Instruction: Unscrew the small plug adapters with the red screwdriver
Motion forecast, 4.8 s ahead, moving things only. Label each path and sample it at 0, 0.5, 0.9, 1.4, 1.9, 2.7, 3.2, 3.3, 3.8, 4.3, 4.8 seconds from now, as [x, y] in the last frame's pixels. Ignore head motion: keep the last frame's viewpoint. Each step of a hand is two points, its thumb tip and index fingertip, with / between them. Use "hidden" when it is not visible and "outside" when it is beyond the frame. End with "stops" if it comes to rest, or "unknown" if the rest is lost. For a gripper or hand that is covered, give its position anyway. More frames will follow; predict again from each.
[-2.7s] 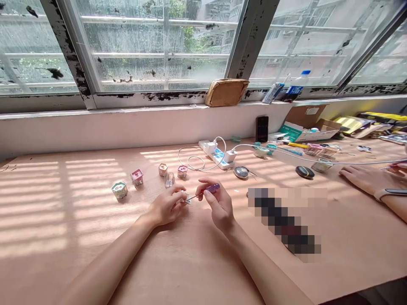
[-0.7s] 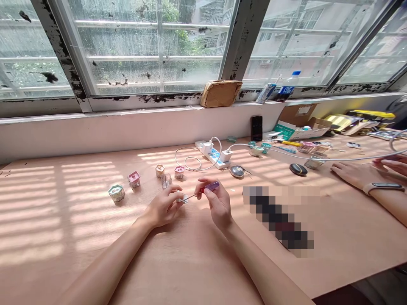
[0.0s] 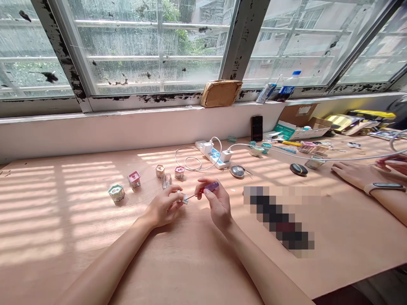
small clear plug adapter with pale blue top: [182, 200] [182, 200] [182, 200] [181, 200] [175, 191] [177, 192] stops
left hand: [179, 202]/[183, 202] [180, 201]/[184, 202] [180, 202]/[185, 201] [179, 202]/[183, 203] [174, 192]/[174, 192] [176, 197]/[178, 195] stops
right hand: [206, 188]/[200, 182] [204, 188]/[199, 182] [204, 188]/[199, 182] [204, 186]/[199, 181] [210, 178]/[204, 180] [203, 179]/[201, 183] [208, 176]/[208, 183] [209, 176]/[210, 183] [201, 180]/[203, 186] stops

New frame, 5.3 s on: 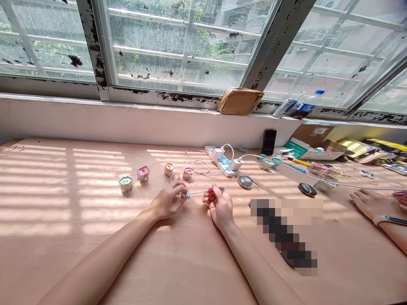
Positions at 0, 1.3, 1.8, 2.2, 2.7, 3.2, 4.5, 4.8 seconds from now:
small clear plug adapter with pale blue top: [188, 193] [186, 193] [186, 194] [186, 194] [185, 201] stops
left hand: [186, 198]/[187, 198] [185, 195]/[189, 196] [185, 196]/[189, 196] [184, 196]/[189, 197] [186, 207]/[189, 209] [185, 205]/[189, 208] [186, 205]/[188, 202] [186, 205]/[188, 202]
right hand: [212, 184]/[211, 190] [213, 183]/[211, 191] [213, 183]/[212, 192] [216, 182]/[214, 191] [213, 184]/[218, 195] [216, 183]/[217, 194] [207, 192]/[210, 196] [206, 192]/[213, 198]

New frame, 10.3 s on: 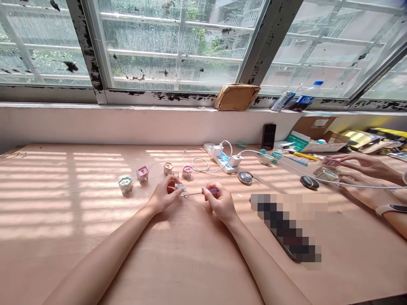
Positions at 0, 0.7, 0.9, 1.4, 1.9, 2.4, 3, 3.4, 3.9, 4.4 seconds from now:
red screwdriver with purple end: [204, 192] [208, 192] [212, 189] [212, 189] [211, 189] [211, 189] [213, 187] [215, 186] [212, 191] [208, 193]
small clear plug adapter with pale blue top: [180, 188] [180, 187] [181, 188] [187, 197] [188, 197] [188, 197] [186, 193] stops
left hand: [183, 189]/[179, 185] [184, 188]/[179, 185] [184, 190]/[179, 185] [185, 201]/[191, 194] [185, 201]/[193, 191] [185, 201]/[194, 194] [187, 199]/[189, 189] stops
right hand: [203, 187]/[207, 193] [210, 184]/[213, 187] [214, 180]/[217, 188] [212, 180]/[217, 188] [212, 179]/[215, 188] [211, 179]/[214, 188] [214, 177]/[218, 187] [217, 176]/[219, 186] [211, 185]/[214, 191] [205, 189]/[209, 194]

